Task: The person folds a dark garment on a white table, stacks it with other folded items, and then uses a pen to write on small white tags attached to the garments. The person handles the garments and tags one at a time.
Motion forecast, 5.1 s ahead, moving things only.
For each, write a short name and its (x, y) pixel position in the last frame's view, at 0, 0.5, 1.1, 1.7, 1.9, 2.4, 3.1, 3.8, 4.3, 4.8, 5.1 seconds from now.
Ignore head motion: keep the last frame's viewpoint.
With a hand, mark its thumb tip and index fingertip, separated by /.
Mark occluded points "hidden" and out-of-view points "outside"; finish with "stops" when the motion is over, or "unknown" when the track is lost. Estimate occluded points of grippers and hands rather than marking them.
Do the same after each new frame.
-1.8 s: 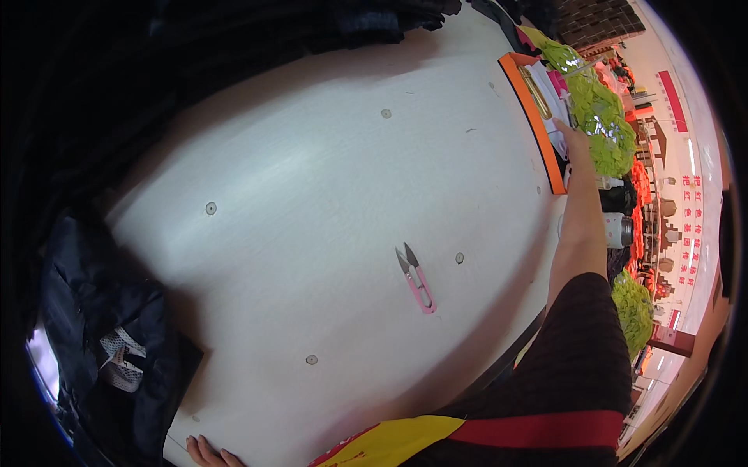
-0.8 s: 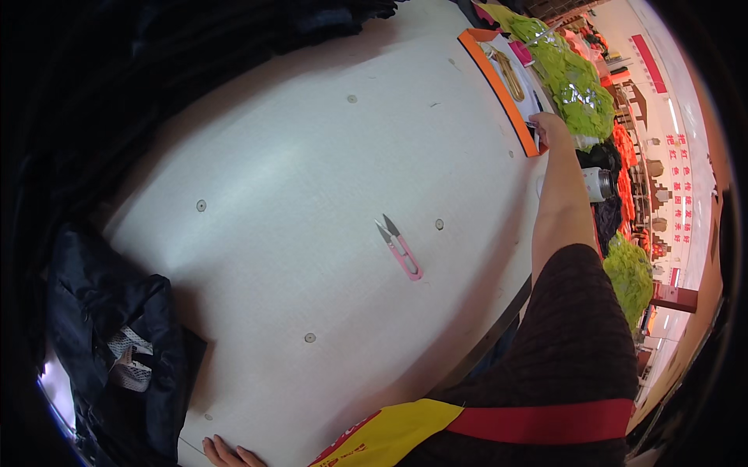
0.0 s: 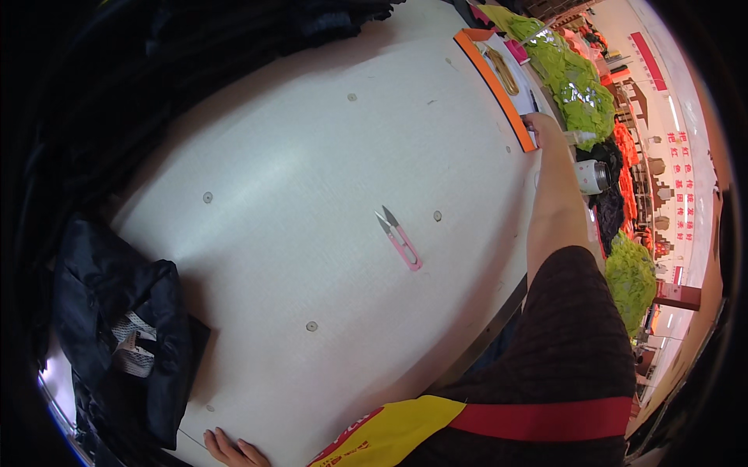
black pen: (534, 104) (549, 87) (552, 112) (328, 307) outside (248, 452) (237, 452) outside outside outside outside
left hand: (240, 439)/(218, 430) (240, 439)/(217, 430) (240, 438)/(217, 429) (242, 438)/(216, 432) (282, 463)/(262, 464) (251, 444)/(244, 437) (235, 443)/(230, 440) outside/(312, 466) (341, 460)/(334, 445) outside/(312, 466) outside/(315, 466)
right hand: (525, 119)/(522, 121) (540, 105)/(547, 110) (553, 123)/(556, 126) (364, 279)/(371, 290) (294, 454)/(306, 435) (460, 186)/(459, 183) (549, 125)/(549, 125) outside outside outside outside

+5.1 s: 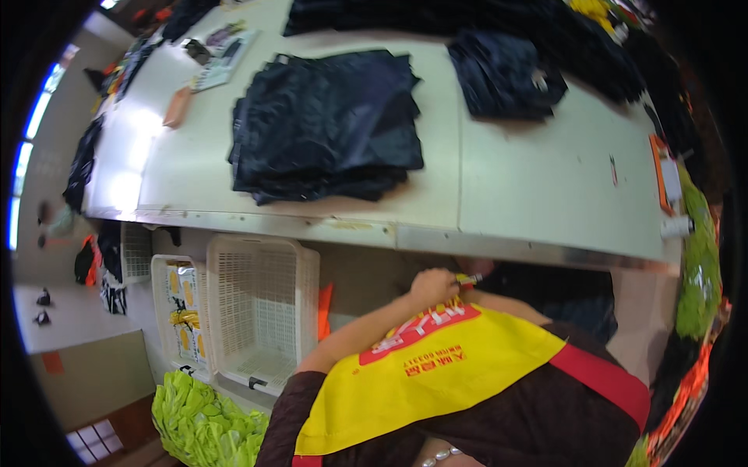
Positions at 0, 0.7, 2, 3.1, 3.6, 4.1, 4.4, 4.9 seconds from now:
black pen: (465, 280) (463, 288) (475, 278) (357, 152) (373, 115) (360, 117) (300, 68) (298, 86)
left hand: (454, 288)/(449, 285) (458, 294)/(454, 290) (466, 287)/(462, 284) (334, 181)/(351, 195) (282, 138)/(264, 124) (262, 148)/(251, 159) (265, 99)/(254, 100) (269, 94)/(269, 99)
right hand: (453, 300)/(453, 299) (462, 308)/(461, 309) (464, 293)/(463, 290) (333, 167)/(324, 176) (362, 105)/(360, 94) (345, 111)/(339, 100) (282, 68)/(274, 66) (279, 86)/(278, 85)

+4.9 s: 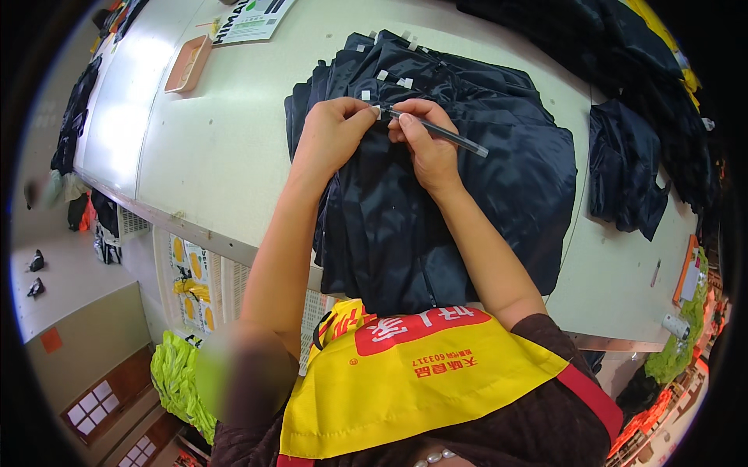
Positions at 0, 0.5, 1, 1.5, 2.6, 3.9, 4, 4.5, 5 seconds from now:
black pen: (436, 130) (429, 140) (426, 140) (506, 109) (415, 124) (419, 126) (416, 126) (412, 134) (406, 136)
folded dark navy hooded garment: (450, 210) (450, 210) (450, 210) (455, 216) (448, 233) stops
left hand: (372, 113)/(367, 116) (371, 111)/(370, 116) (368, 110)/(368, 116) (425, 222)/(433, 216) (356, 100)/(360, 102) (355, 135)/(337, 120) (355, 134)/(337, 121) (351, 115)/(352, 121) (347, 113)/(351, 116)
right hand: (403, 117)/(396, 109) (391, 125)/(396, 116) (389, 125)/(393, 118) (479, 87)/(467, 80) (380, 113)/(382, 103) (386, 115)/(383, 105) (380, 118)/(379, 107) (374, 126)/(375, 117) (369, 128)/(370, 118)

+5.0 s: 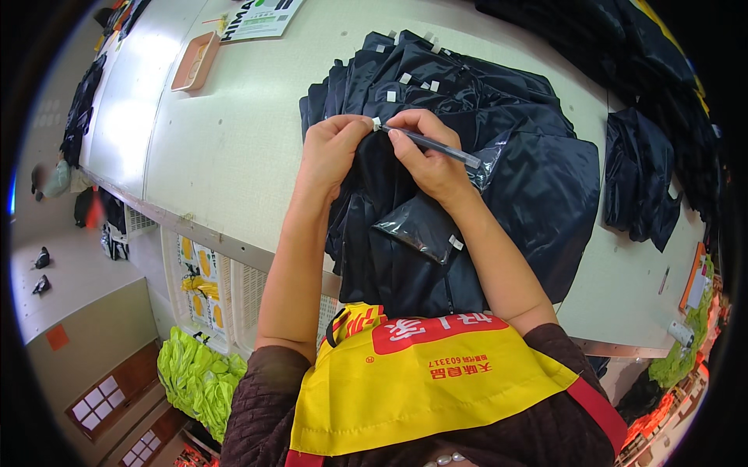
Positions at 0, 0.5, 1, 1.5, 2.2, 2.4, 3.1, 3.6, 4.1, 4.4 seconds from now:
black pen: (430, 145) (518, 117) (490, 139) (482, 147) (469, 148) (470, 148) (513, 135) (457, 109) (455, 116) (447, 121)
left hand: (368, 118)/(372, 121) (443, 216)/(444, 208) (426, 134)/(406, 115) (426, 126)/(406, 126) (414, 114)/(410, 116) (415, 113)/(411, 115) (437, 140)/(439, 126) (409, 123)/(397, 109) (392, 95)/(387, 97) (388, 92)/(387, 96)
right hand: (392, 136)/(392, 125) (478, 97)/(467, 90) (464, 120)/(459, 112) (454, 130)/(453, 121) (437, 130)/(441, 123) (438, 129)/(442, 122) (479, 111)/(475, 105) (423, 95)/(418, 90) (421, 103)/(418, 95) (413, 107)/(416, 99)

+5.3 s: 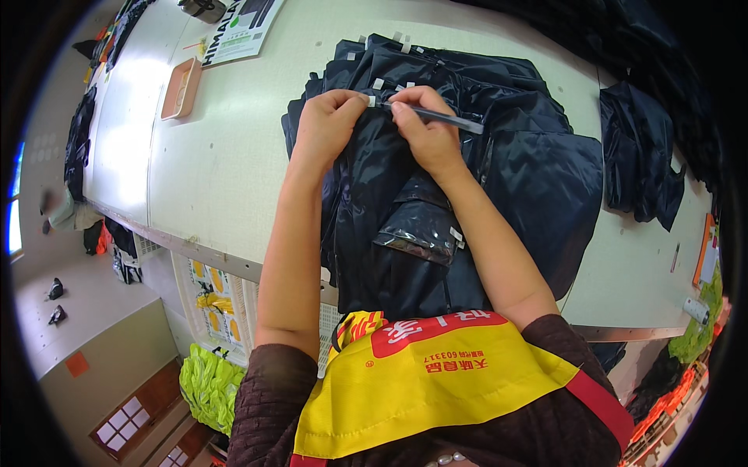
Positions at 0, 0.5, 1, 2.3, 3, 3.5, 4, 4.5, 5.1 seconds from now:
black pen: (432, 116) (458, 107) (471, 113) (459, 113) (465, 121) (465, 134) (449, 142) (446, 144) (482, 130)
left hand: (364, 99)/(366, 101) (460, 222)/(458, 217) (407, 92)/(395, 81) (404, 85)/(399, 89) (426, 179)/(421, 169) (404, 127)/(392, 124) (392, 118)/(391, 122) (391, 119)/(390, 122) (410, 136)/(403, 121)
right hand: (396, 106)/(396, 102) (423, 97)/(419, 92) (440, 95)/(436, 89) (430, 96)/(429, 94) (425, 109)/(421, 106) (439, 123)/(435, 118) (419, 128)/(422, 123) (416, 131)/(420, 124) (456, 113)/(447, 110)

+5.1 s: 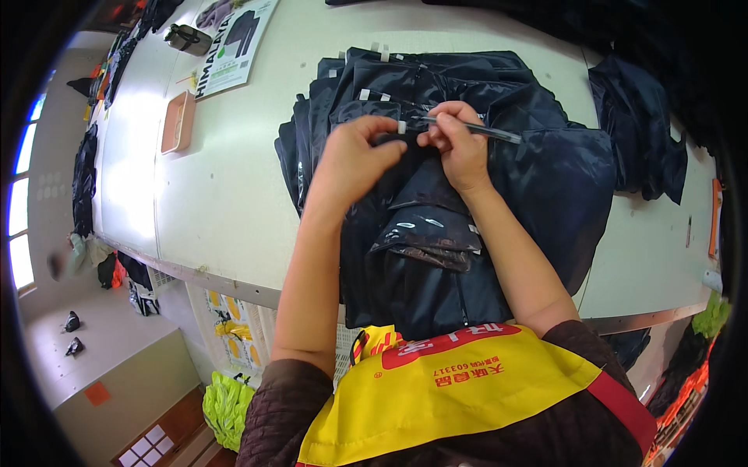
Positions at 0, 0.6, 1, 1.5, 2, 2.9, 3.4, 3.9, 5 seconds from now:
black pen: (470, 128) (423, 133) (419, 140) (409, 148) (404, 149) (450, 112) (440, 123) (418, 118) (422, 119)
left hand: (399, 145)/(391, 132) (351, 149)/(346, 122) (352, 126)/(350, 126) (351, 125)/(351, 126) (351, 125)/(352, 125) (436, 191)/(430, 178) (365, 123)/(339, 106) (361, 95)/(362, 98) (360, 100)/(361, 98)
right hand: (441, 115)/(432, 114) (388, 125)/(382, 122) (382, 131)/(381, 122) (375, 140)/(378, 127) (372, 142)/(375, 129) (417, 100)/(412, 94) (405, 109)/(404, 101) (388, 110)/(391, 96) (391, 107)/(393, 96)

